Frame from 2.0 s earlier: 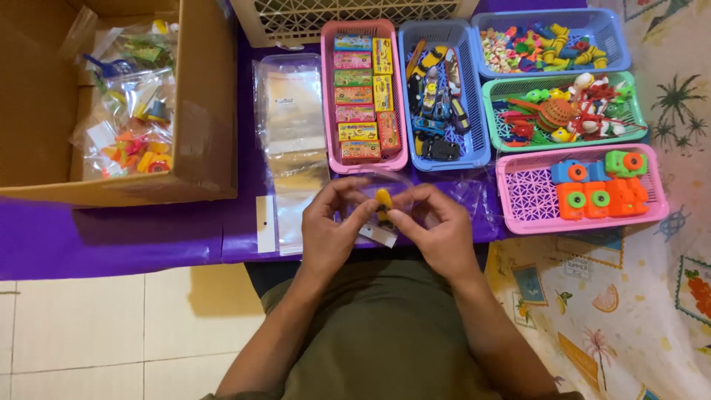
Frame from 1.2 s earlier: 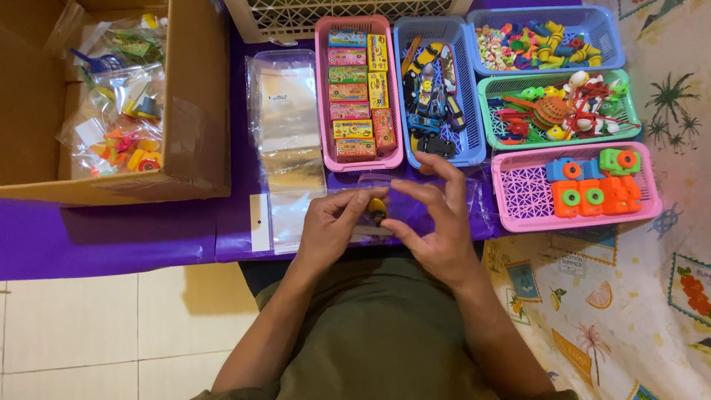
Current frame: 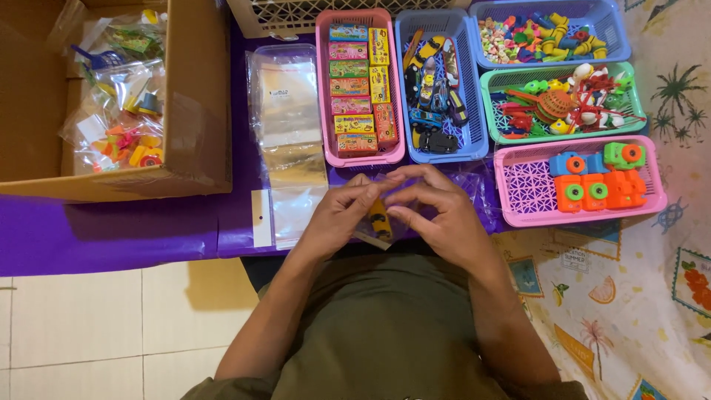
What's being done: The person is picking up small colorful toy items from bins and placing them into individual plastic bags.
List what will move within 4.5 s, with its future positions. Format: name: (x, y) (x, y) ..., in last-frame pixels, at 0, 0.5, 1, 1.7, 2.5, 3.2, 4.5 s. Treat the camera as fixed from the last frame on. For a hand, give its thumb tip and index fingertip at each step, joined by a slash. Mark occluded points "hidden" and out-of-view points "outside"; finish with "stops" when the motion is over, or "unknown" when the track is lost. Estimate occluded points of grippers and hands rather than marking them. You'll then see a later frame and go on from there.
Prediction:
left hand: (375, 185)/(395, 178) (385, 221)/(386, 193) (374, 205)/(387, 196) (368, 200)/(389, 185) (385, 210)/(386, 190) (383, 196)/(384, 181) (368, 201)/(376, 181)
right hand: (390, 209)/(384, 201) (395, 205)/(389, 194) (403, 200)/(394, 194) (391, 213)/(390, 208) (400, 205)/(394, 201) (405, 198)/(395, 194) (414, 182)/(416, 167)

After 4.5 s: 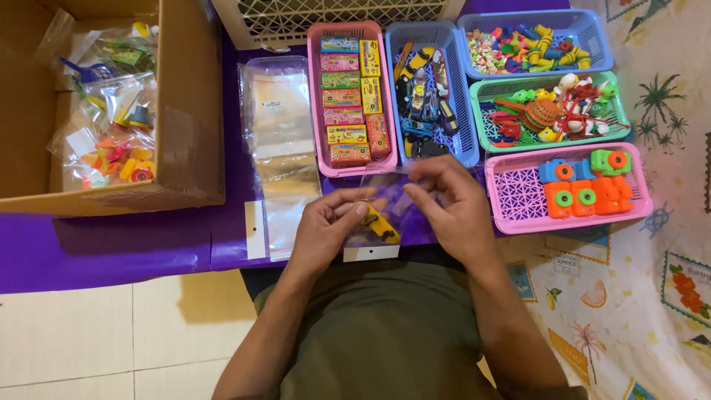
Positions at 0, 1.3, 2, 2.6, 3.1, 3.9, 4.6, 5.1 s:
yellow toy skateboard: (380, 224) (374, 228) (367, 228) hidden hidden (371, 233) (357, 226) (357, 224)
clear plastic bag with white header: (377, 218) (374, 221) (364, 224) (375, 230) (378, 224) (370, 226) (357, 218) (356, 219)
thin clear adhesive backing strip: hidden hidden hidden hidden hidden (409, 195) (475, 170) (472, 162)
left hand: (363, 206)/(370, 187) (361, 197)/(365, 188) (364, 198)/(364, 189) (380, 215)/(387, 204) (379, 218)/(386, 210) (368, 205)/(372, 194) (344, 196)/(348, 183) (343, 193)/(347, 181)
right hand: (408, 188)/(409, 173) (405, 197)/(402, 202) (403, 203)/(408, 200) (390, 201)/(386, 194) (392, 204)/(385, 205) (437, 187)/(437, 184) (485, 156)/(484, 153) (500, 150)/(495, 142)

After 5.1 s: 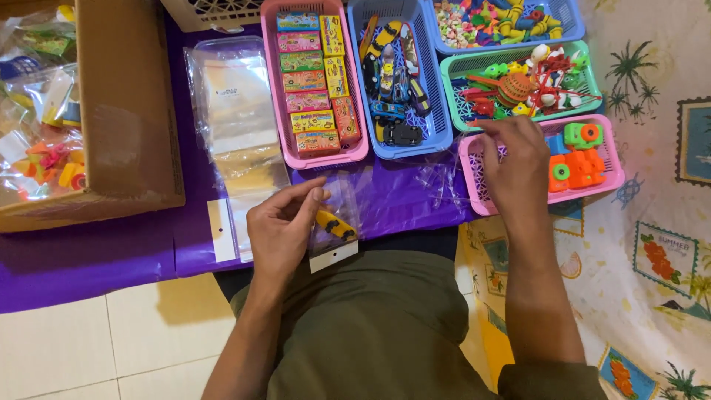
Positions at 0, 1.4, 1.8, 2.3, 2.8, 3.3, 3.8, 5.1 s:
yellow toy skateboard: (334, 224) (359, 237) (365, 237) (365, 235) (365, 234) (364, 231) (367, 228) (371, 230)
clear plastic bag with white header: (333, 220) (357, 229) (362, 229) (362, 229) (363, 233) (362, 231) (367, 228) (369, 229)
left hand: (317, 192)/(320, 179) (341, 206)/(341, 187) (343, 199)/(343, 190) (339, 199)/(340, 177) (337, 198)/(343, 190) (334, 192)/(341, 191) (339, 192)/(337, 193) (337, 204)/(336, 203)
right hand: (481, 136)/(477, 127) (378, 205)/(381, 193) (382, 200)/(384, 185) (383, 194)/(379, 181) (385, 191)/(377, 186) (387, 189)/(376, 185) (385, 187)/(378, 185) (385, 198)/(382, 190)

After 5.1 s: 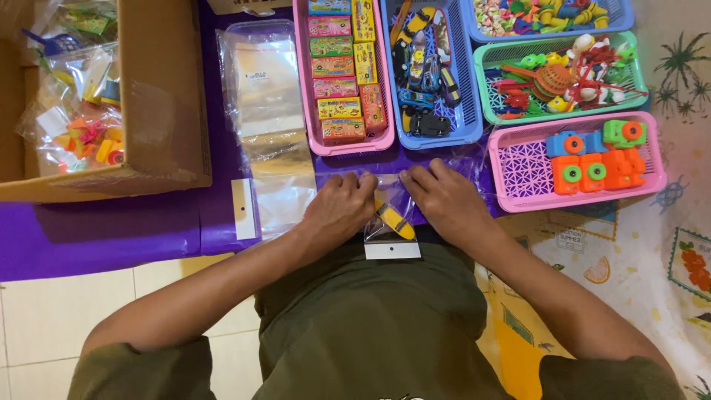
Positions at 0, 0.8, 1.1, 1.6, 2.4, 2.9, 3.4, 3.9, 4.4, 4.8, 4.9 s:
yellow toy skateboard: (393, 219) (393, 215) (395, 215) (396, 218) (390, 216) (375, 205) (376, 220) (367, 222) (310, 219) (236, 210) (206, 194)
clear plastic bag with white header: (391, 218) (393, 215) (395, 215) (394, 216) (389, 214) (375, 207) (373, 216) (366, 222) (312, 216) (242, 209) (214, 192)
left hand: (361, 191)/(359, 190) (359, 191)/(358, 187) (358, 189)/(361, 182) (370, 202)/(386, 185) (362, 203)/(375, 183) (391, 200)/(372, 156) (373, 197)/(372, 189) (350, 191)/(354, 184) (276, 193)/(280, 183) (169, 211)/(171, 197) (138, 224)/(114, 204)
right hand: (410, 187)/(406, 179) (417, 194)/(389, 180) (433, 195)/(405, 178) (423, 193)/(403, 179) (402, 182)/(400, 171) (405, 201)/(403, 195) (388, 201)/(391, 206) (391, 186)/(380, 198) (348, 185)/(326, 172) (237, 228)/(233, 212) (220, 200)/(197, 192)

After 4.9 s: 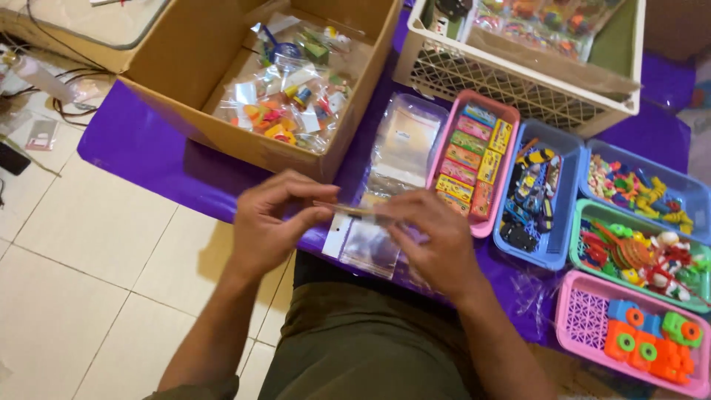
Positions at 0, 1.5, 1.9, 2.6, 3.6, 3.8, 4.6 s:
yellow toy skateboard: (355, 211) (318, 95) stops
clear plastic bag with white header: (358, 212) (319, 95) stops
clear plastic bag: hidden (413, 248) (427, 255) (447, 265) (462, 265) (468, 271) (472, 279)
left hand: (338, 213)/(334, 192) (301, 159)/(276, 130) (378, 243)/(381, 228) (400, 258)/(401, 235) (410, 252)/(407, 215) (417, 258)/(412, 212) (415, 269)/(419, 254)
right hand: (385, 225)/(380, 212) (290, 35)/(298, 38) (400, 217)/(398, 209) (445, 282)/(451, 270) (475, 286)/(477, 282) (488, 288)/(490, 281) (481, 244)/(483, 233)

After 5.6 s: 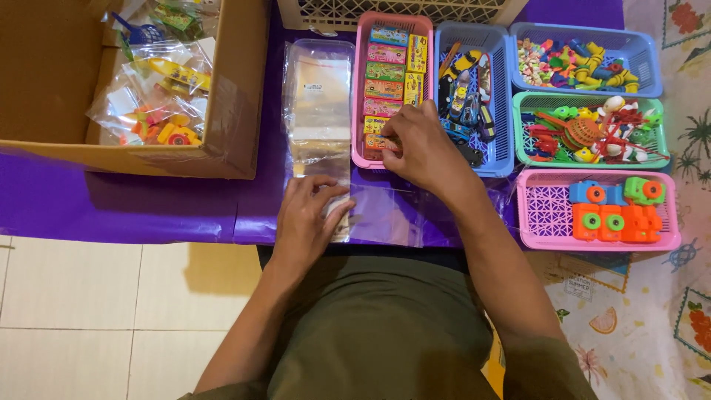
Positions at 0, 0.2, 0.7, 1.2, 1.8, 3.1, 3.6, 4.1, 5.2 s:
small orange printed box: (380, 148) (378, 149) (382, 151) (388, 145) (400, 181) (404, 194) (405, 195) (402, 197) (406, 206)
left hand: (353, 205)/(347, 192) (352, 196)/(347, 185) (366, 152)/(374, 140) (382, 164)/(390, 124) (388, 202)/(381, 158) (385, 202)/(391, 173) (396, 216)/(395, 168) (389, 205)/(391, 170) (412, 223)/(404, 167)
right hand: (381, 154)/(386, 137) (384, 144)/(385, 144) (392, 153)/(390, 145) (400, 139)/(399, 133) (414, 197)/(423, 164) (411, 208)/(427, 175) (413, 209)/(428, 183) (411, 211)/(426, 187) (402, 207)/(419, 198)

